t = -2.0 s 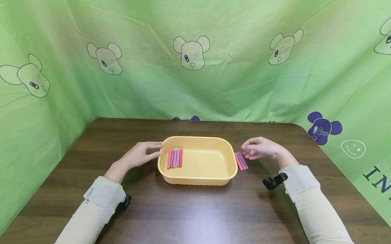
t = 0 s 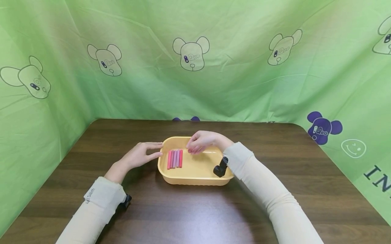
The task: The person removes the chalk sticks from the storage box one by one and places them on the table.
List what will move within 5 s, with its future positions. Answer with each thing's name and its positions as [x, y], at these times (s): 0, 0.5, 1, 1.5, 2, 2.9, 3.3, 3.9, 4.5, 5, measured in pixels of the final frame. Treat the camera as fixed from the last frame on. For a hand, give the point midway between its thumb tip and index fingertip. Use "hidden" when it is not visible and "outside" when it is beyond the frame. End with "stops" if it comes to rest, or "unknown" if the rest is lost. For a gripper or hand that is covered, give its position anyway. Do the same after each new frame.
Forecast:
bright red chalk stick: [181, 159] [181, 159] [181, 159] [180, 159] [182, 159] [184, 159] [184, 155] [188, 148] [196, 145] [205, 145]
right hand: [199, 148] [194, 155] [193, 157] [191, 158] [193, 159] [194, 160] [194, 155] [199, 148] [207, 145] [215, 145]

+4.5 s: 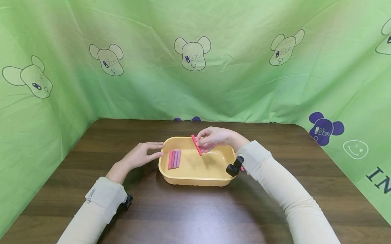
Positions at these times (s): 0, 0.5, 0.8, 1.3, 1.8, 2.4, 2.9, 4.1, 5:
bright red chalk stick: [197, 145] [206, 145] [212, 145] [221, 146] [232, 149] [242, 152] [248, 157] [247, 161] [245, 161]
right hand: [207, 145] [216, 145] [222, 145] [231, 146] [241, 149] [252, 152] [259, 155] [257, 161] [256, 161]

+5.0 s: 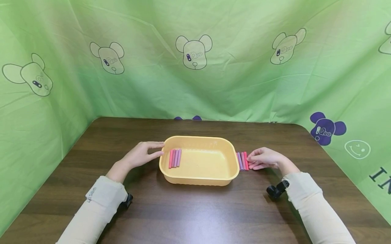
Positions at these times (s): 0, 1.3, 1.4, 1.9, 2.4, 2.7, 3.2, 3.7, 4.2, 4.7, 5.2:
right hand: [257, 161] [230, 141] [225, 142] [208, 144] [198, 149] [195, 153] [193, 157] [190, 158] stops

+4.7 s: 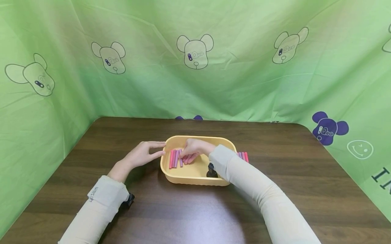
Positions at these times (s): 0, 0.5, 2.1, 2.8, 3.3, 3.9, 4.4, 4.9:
light purple chalk stick: [181, 159] [181, 158] [190, 148] [199, 144] [208, 143] [218, 143] [228, 145] [235, 147]
right hand: [192, 159] [191, 159] [201, 149] [209, 145] [218, 144] [228, 144] [237, 145] [244, 147]

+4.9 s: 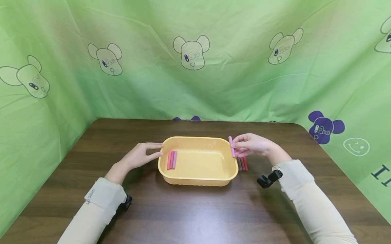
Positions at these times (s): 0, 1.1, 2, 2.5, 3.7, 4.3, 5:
light purple chalk stick: [232, 147] [247, 153] [249, 160] [248, 161] hidden hidden [247, 158]
right hand: [242, 147] [256, 153] [259, 160] [259, 158] [212, 143] [196, 147] [190, 152]

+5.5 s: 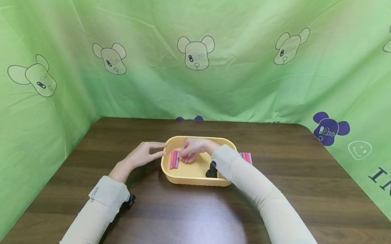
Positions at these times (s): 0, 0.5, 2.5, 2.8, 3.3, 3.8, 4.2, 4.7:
purple chalk stick: [177, 159] [177, 159] [181, 160] [181, 158] [183, 152] [189, 148] [194, 145] [202, 144]
right hand: [191, 157] [189, 158] [190, 160] [190, 157] [193, 152] [199, 146] [204, 145] [211, 144]

